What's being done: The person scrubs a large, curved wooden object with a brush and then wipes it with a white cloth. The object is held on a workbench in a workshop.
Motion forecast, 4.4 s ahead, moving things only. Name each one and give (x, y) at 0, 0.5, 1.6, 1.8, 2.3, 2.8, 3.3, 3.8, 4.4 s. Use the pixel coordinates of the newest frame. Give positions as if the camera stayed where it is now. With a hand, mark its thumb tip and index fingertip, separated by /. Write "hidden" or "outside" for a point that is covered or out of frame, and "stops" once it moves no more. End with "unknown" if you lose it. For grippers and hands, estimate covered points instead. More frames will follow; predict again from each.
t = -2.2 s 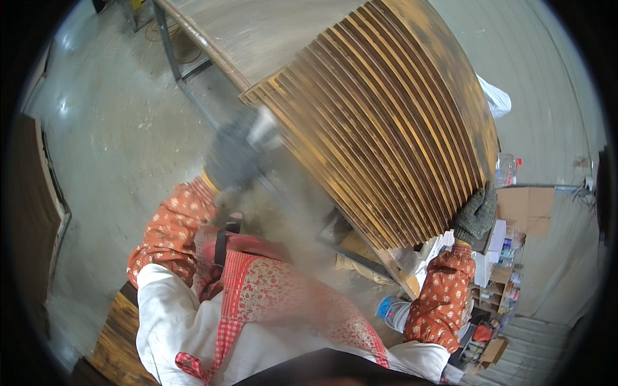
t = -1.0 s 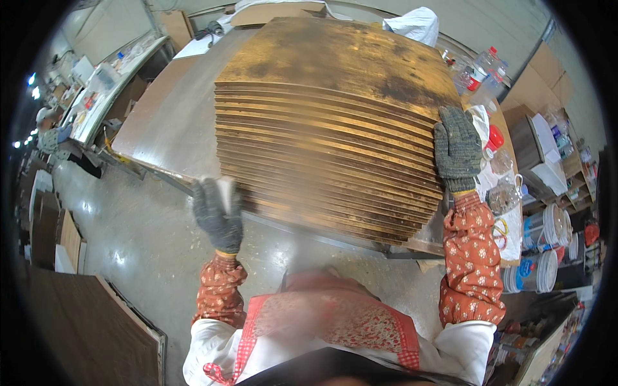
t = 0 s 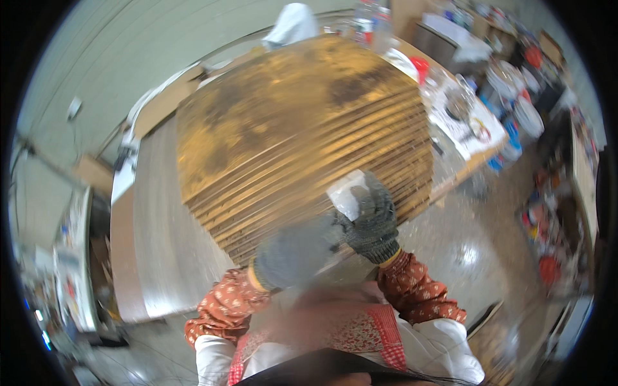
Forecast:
small white-grey sanding block: (348, 193) (339, 198) (389, 86) (407, 85) (396, 127) (383, 168) (372, 193) (388, 196) (433, 174)
left hand: (329, 254)/(341, 228) (331, 89)/(341, 77) (328, 80)/(330, 70) (327, 81)/(329, 72) (328, 78)/(327, 68) (319, 74)/(320, 66) (319, 73)/(318, 63) (315, 71)/(315, 62) (315, 69)/(316, 60)
right hand: (338, 211)/(353, 184) (331, 207)/(346, 187) (381, 105)/(381, 85) (396, 103)/(396, 87) (383, 153)/(387, 129) (370, 185)/(385, 161) (373, 197)/(377, 179) (381, 202)/(385, 183) (414, 185)/(425, 172)

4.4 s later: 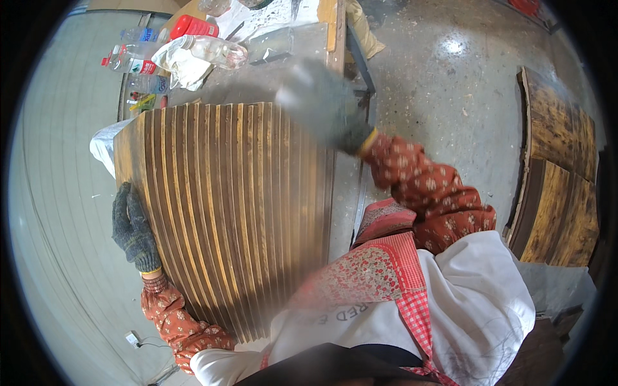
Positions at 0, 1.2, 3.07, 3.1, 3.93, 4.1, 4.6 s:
small white-grey sanding block: (293, 89) (330, 160) (317, 184) (319, 165) (237, 227) (262, 82) (268, 38)
left hand: (131, 199)/(126, 187) (129, 201)/(125, 190) (170, 232)/(159, 211) (169, 233)/(158, 212) (171, 231)/(159, 213) (171, 235)/(158, 217) (166, 260)/(157, 247)
right hand: (292, 122)/(283, 101) (325, 168)/(317, 146) (313, 219)/(307, 203) (314, 201)/(308, 185) (245, 241)/(228, 235) (254, 115)/(236, 100) (257, 48)/(243, 25)

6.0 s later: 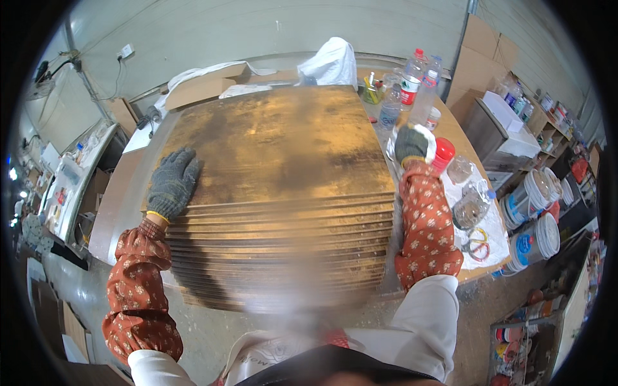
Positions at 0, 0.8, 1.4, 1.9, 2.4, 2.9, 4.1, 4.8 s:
stained white wiping cloth: (423, 143) (208, 217) (243, 233) (203, 289) (203, 299) (225, 296) (325, 295) (303, 255)
small clear bottle with white cap: (428, 210) (428, 210) (428, 210) (428, 210) (428, 210) (428, 210) (428, 210) (411, 190)
left hand: (196, 165)/(190, 154) (204, 184)/(220, 140) (304, 207)/(274, 189) (212, 242)/(211, 225) (199, 275)/(212, 266) (245, 273)/(226, 263) (301, 324)/(282, 304) (309, 271)/(301, 256)
right hand: (402, 128)/(406, 132) (174, 117)/(183, 84) (341, 166)/(330, 147) (347, 163)/(332, 152) (351, 160)/(338, 147) (353, 151)/(341, 134) (355, 298)/(346, 281) (398, 208)/(415, 181)

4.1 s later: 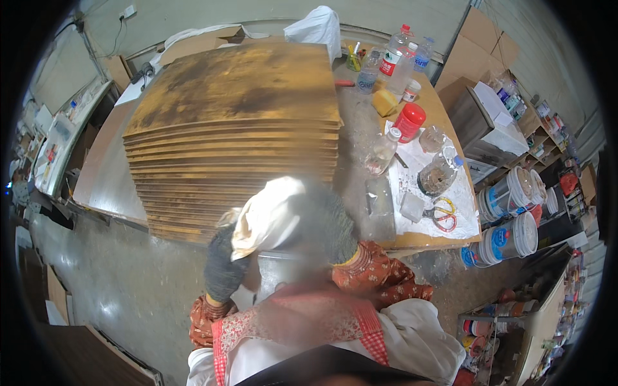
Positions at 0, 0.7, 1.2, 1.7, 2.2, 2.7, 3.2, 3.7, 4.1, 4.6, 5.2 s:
stained white wiping cloth: (268, 214) (244, 162) (247, 176) (278, 247) (302, 228) (305, 212) (165, 159) (162, 118) (222, 120) (238, 120) (165, 122)
small clear bottle with white cap: (381, 152) (380, 142) (386, 149) (310, 220) (330, 215) (386, 140) (374, 140) (362, 147) stops
left hand: (246, 251)/(231, 225) (256, 187)/(248, 165) (239, 189)/(236, 171) (251, 247)/(254, 234) (302, 216)/(309, 200) (280, 201)/(291, 173) (172, 154)/(151, 139) (174, 130)/(173, 111) (218, 135)/(221, 116) (224, 132)/(226, 111) (176, 127)/(176, 114)
right hand: (289, 206)/(282, 188) (360, 157)/(381, 136) (368, 173)/(383, 129) (321, 243)/(305, 217) (334, 231)/(316, 206) (372, 147)/(388, 125) (369, 152)/(391, 127) (308, 98)/(303, 86) (312, 105)/(300, 97) (306, 108)/(296, 91) (307, 107)/(296, 90)

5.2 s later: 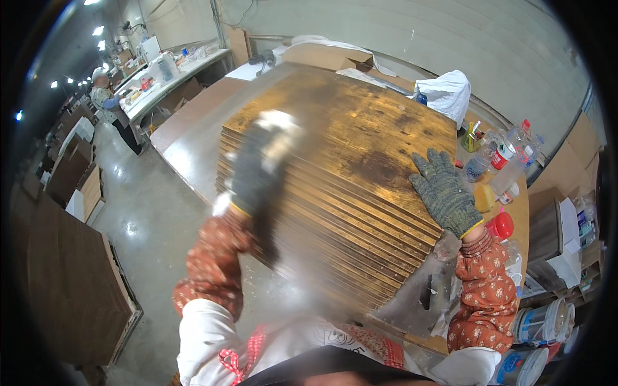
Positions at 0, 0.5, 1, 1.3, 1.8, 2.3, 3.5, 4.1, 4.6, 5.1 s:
stained white wiping cloth: (274, 137) (401, 201) (396, 204) (294, 161) (284, 163) (221, 136) (325, 202) (276, 216) (279, 240) (296, 266)
left hand: (284, 148)/(288, 134) (393, 225)/(413, 206) (388, 229)/(402, 206) (295, 190)/(300, 162) (291, 183)/(283, 156) (241, 141)/(228, 129) (355, 222)/(345, 193) (306, 227)/(299, 211) (299, 258)/(288, 245) (308, 275)/(302, 265)
right hand: (417, 186)/(414, 163) (418, 188)/(411, 160) (416, 191)/(402, 168) (413, 185)/(406, 164) (427, 184)/(421, 166) (434, 180)/(430, 158) (415, 178)/(405, 162) (421, 172)/(404, 154) (424, 173)/(409, 156) (429, 168)/(411, 152)

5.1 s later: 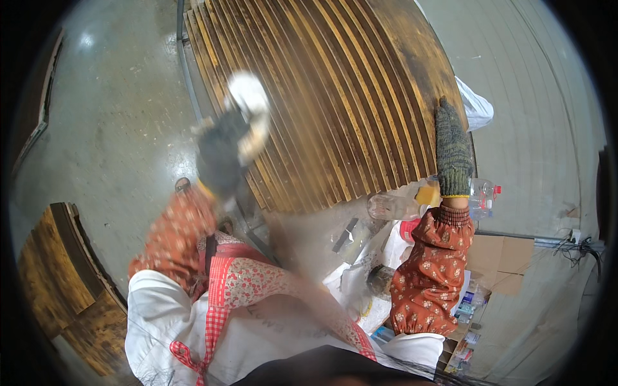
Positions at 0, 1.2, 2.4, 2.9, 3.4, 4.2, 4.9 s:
stained white wiping cloth: (247, 108) outside outside (484, 40) (319, 82) (381, 160) (402, 137)
left hand: (249, 130)/(257, 110) (226, 10)/(228, 4) outside (429, 25)/(487, 39) (365, 30)/(398, 72) (438, 63)/(433, 57) (447, 69)/(437, 59)
right hand: (437, 129)/(435, 105) (441, 146)/(447, 129) (434, 142)/(438, 127) (367, 23)/(447, 64) (374, 63)/(421, 100) (417, 136)/(423, 133) (415, 76)/(436, 68)

